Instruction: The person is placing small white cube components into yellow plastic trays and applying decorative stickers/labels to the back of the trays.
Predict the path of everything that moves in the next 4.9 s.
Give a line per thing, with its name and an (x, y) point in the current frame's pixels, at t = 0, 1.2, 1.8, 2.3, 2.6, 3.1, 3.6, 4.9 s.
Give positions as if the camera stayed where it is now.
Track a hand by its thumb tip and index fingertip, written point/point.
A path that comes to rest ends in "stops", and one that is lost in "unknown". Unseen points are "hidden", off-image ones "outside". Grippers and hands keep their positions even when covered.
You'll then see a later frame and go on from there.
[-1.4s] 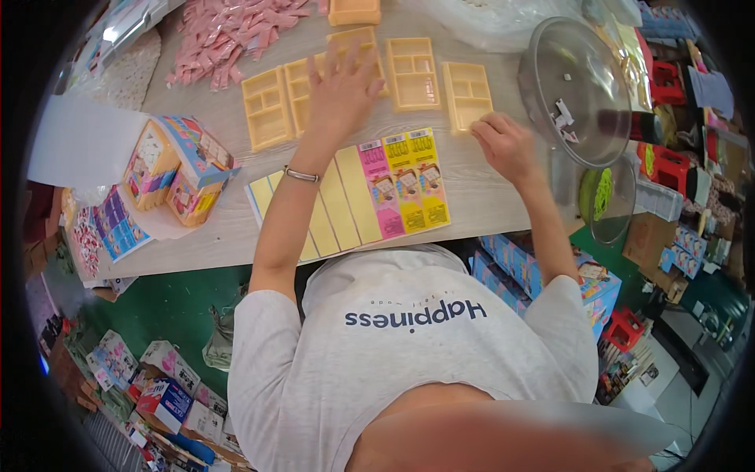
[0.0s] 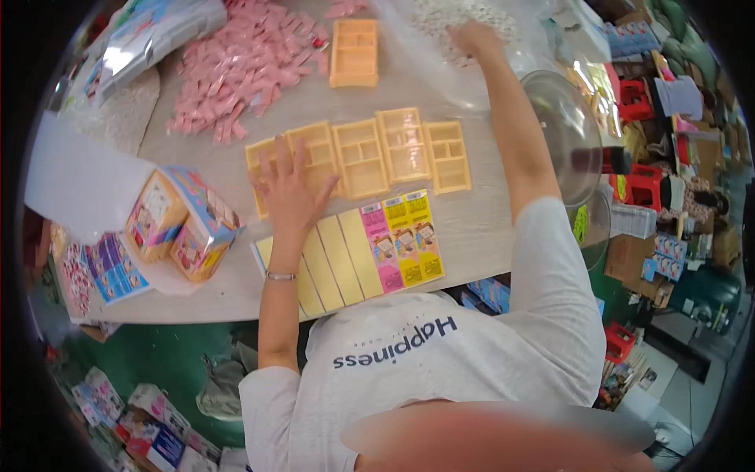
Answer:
handful of small white cubes: (462, 41) (462, 160) (454, 172) (452, 176) stops
left hand: (337, 177)/(306, 139) (444, 180)/(441, 144) (449, 191)/(444, 151) (448, 214)/(444, 174) unknown
right hand: (444, 33)/(460, 30) (475, 137)/(463, 143) (483, 146)/(468, 145) (463, 173)/(462, 164) (462, 178)/(461, 170) (464, 175)/(463, 166) (438, 146)/(443, 142) (478, 34)/(481, 34)

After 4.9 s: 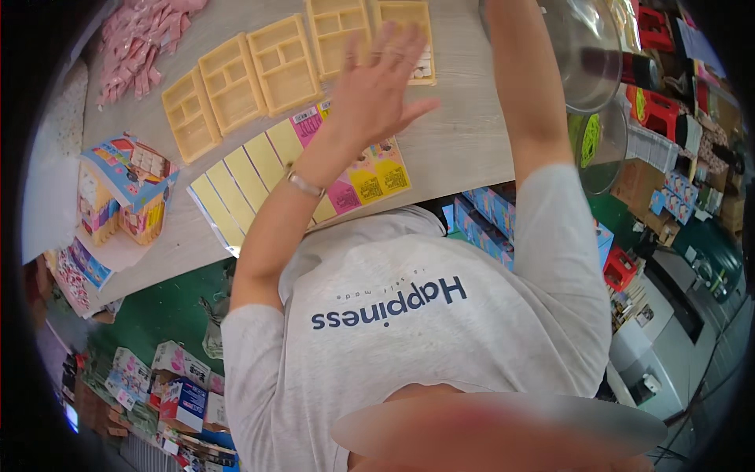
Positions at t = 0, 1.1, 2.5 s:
handful of small white cubes: hidden outside (365, 53)
left hand: (433, 99)/(428, 39) (352, 64)/(337, 23) (376, 98)/(353, 42)
right hand: outside outside (392, 63)/(392, 39)

